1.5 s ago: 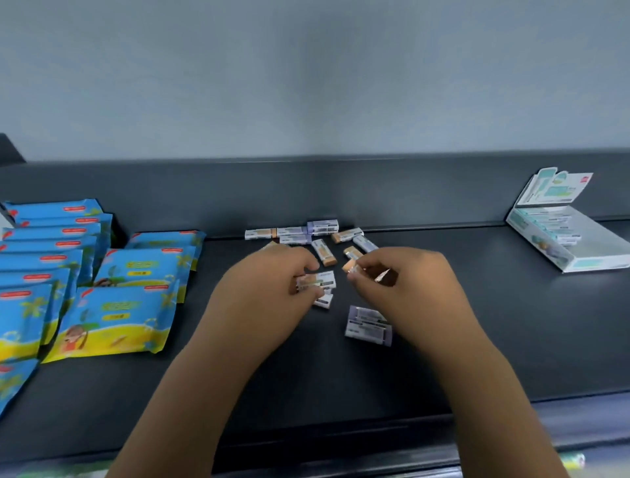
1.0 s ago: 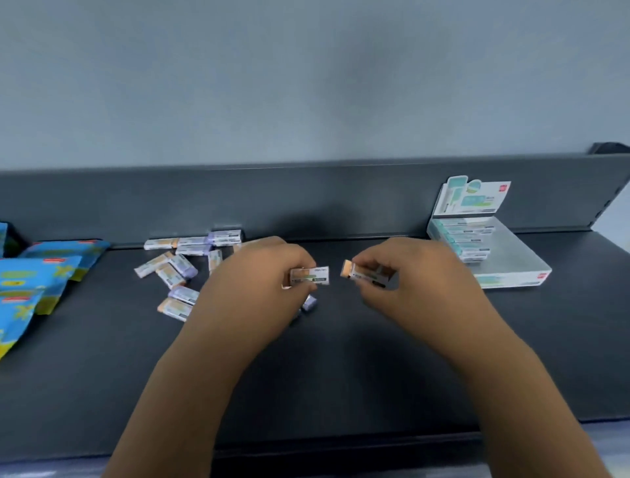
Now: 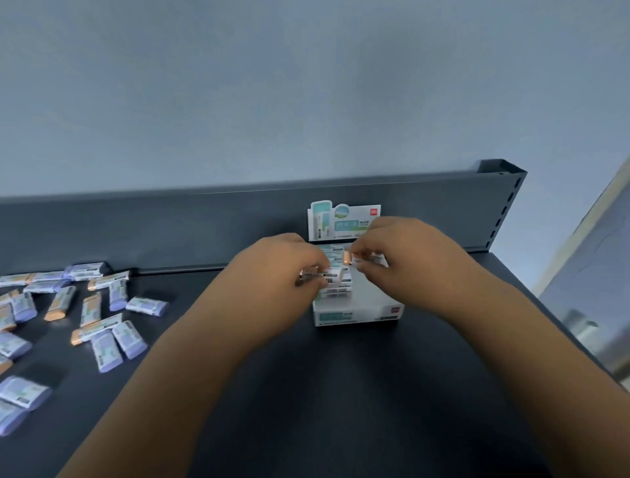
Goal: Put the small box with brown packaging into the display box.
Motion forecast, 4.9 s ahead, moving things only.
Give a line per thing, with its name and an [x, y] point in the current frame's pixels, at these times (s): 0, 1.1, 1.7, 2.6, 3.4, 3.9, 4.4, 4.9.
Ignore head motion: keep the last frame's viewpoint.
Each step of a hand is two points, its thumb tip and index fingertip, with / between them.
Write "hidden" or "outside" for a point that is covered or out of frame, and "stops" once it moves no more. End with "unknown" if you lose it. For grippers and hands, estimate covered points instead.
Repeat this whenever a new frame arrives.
small brown-and-white box: [320, 275] [341, 255] [371, 254] [368, 261] [363, 263] [358, 266] [364, 264] [358, 269]
left hand: [326, 274]/[331, 266] [344, 251]/[346, 247] [372, 250]/[364, 258] [355, 259]/[358, 254] [376, 278]/[356, 264] [362, 274]/[350, 261] [353, 287]/[337, 251] [336, 284]/[324, 262]
right hand: [356, 258]/[356, 262] [371, 252]/[372, 251] [393, 247]/[379, 245] [376, 256]/[379, 259] [379, 258]/[381, 262] [378, 254]/[381, 264] [364, 258]/[365, 256] [346, 275]/[347, 265]

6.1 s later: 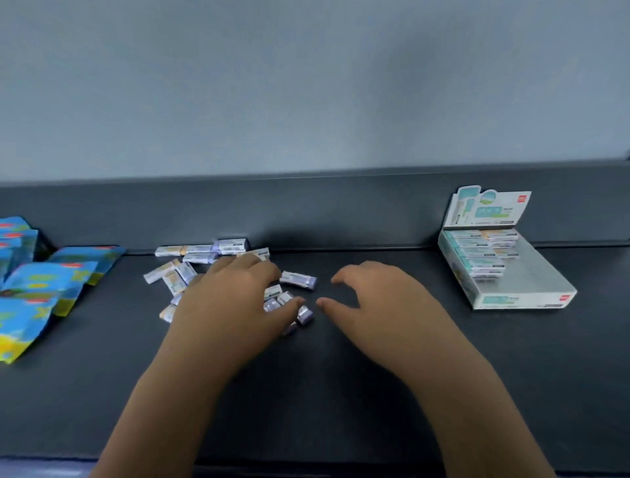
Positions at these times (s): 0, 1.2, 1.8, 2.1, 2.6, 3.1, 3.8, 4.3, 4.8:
small brown-and-white box: hidden [244, 281] [243, 273] [274, 267] [360, 288] [441, 282] [504, 259] [510, 244] [522, 238]
small brown-and-white box: [272, 292] [246, 294] [250, 294] [320, 275] [424, 280] [511, 269] [515, 244] [515, 251] hidden
left hand: [301, 297]/[282, 281] [226, 282]/[250, 277] [237, 277]/[244, 267] [265, 269]/[273, 260] [355, 288]/[359, 282] [435, 281]/[440, 275] [504, 262]/[507, 249] [508, 247]/[513, 236] [520, 233]/[514, 230]
right hand: [318, 294]/[333, 279] [257, 297]/[253, 295] [250, 300]/[256, 294] [329, 279]/[315, 270] [437, 284]/[421, 269] [522, 278]/[506, 251] [530, 244]/[510, 245] [517, 243]/[507, 247] [530, 237]/[524, 239]

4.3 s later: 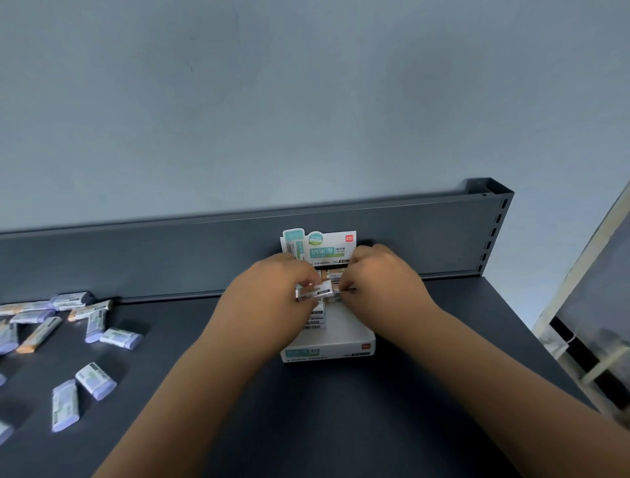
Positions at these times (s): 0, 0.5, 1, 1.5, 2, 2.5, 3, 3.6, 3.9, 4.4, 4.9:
small brown-and-white box: [314, 291] [345, 279] [344, 284] [344, 285] [336, 294] [336, 294] [336, 294] hidden hidden hidden hidden
small brown-and-white box: [342, 293] hidden hidden hidden hidden [329, 286] [329, 286] hidden hidden hidden hidden
small brown-and-white box: [39, 334] [39, 334] [39, 334] [39, 334] [39, 334] [39, 334] [39, 334] [39, 334] [36, 339] [31, 347] [39, 349]
left hand: [312, 294]/[321, 281] [344, 273]/[344, 270] [335, 278]/[336, 275] [325, 284]/[326, 277] [273, 321]/[254, 313] [66, 366]/[84, 354] outside outside outside outside outside
right hand: [345, 283]/[341, 287] [352, 278]/[351, 279] [356, 277]/[354, 278] [353, 279]/[354, 280] [307, 307]/[315, 295] [126, 377]/[154, 348] outside/[4, 367] outside [1, 339]/[24, 330] [12, 331]/[27, 316] [13, 334]/[27, 330]

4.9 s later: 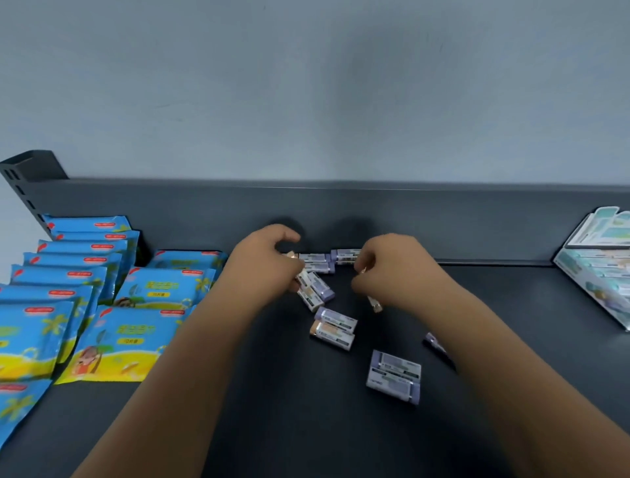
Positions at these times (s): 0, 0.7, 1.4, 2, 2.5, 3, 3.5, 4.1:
small brown-and-white box: [292, 258] [379, 254] [492, 256] outside outside [623, 257] [628, 261] outside
small brown-and-white box: [372, 299] [441, 265] [544, 273] outside outside outside outside outside
left hand: [297, 263]/[300, 248] [389, 267]/[387, 248] [508, 265]/[517, 248] outside outside outside outside outside
right hand: [363, 281]/[362, 279] [456, 277]/[455, 257] [561, 280]/[564, 266] outside outside outside outside outside

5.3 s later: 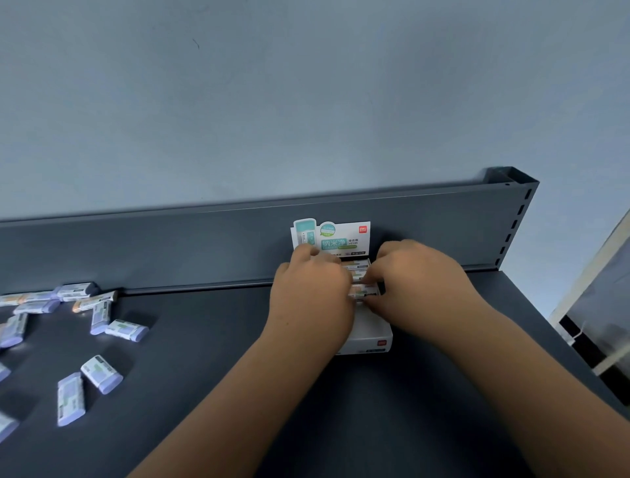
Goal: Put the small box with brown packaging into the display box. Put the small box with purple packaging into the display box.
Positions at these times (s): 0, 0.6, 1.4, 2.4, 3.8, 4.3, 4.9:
small brown-and-white box: [12, 300] [12, 300] [12, 300] [12, 300] [22, 303] [18, 310] [152, 293]
small brown-and-white box: [94, 302] [94, 302] [94, 302] [94, 302] [51, 319] [6, 336] [160, 326]
left hand: [351, 285]/[345, 273] [340, 293]/[339, 288] [301, 315]/[266, 311] outside/[14, 356] outside outside [128, 310]/[132, 295]
right hand: [359, 285]/[368, 279] [361, 283]/[374, 285] [298, 311]/[319, 301] [2, 374]/[56, 343] [29, 326]/[46, 322] outside [154, 334]/[158, 334]

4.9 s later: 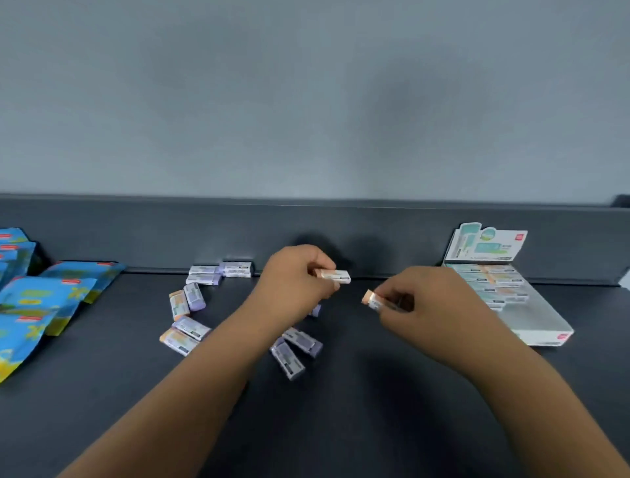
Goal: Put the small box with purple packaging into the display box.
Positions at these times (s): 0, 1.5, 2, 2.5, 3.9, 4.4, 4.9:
small brown-and-white box: [333, 276] [497, 263] [497, 263] [529, 268] [527, 306] [531, 307] [590, 307]
small brown-and-white box: [380, 303] [540, 284] [526, 293] [559, 296] stops
left hand: [329, 288]/[333, 274] [494, 271]/[500, 257] [494, 272]/[497, 255] [517, 274]/[515, 265] [509, 299]/[503, 289] [505, 298]/[503, 288] [524, 279]/[485, 260]
right hand: [381, 308]/[379, 309] [537, 291]/[537, 295] [520, 288]/[506, 291] [527, 278]/[518, 255] [519, 300]/[516, 289] [532, 311]/[532, 303] [602, 271]/[570, 255]

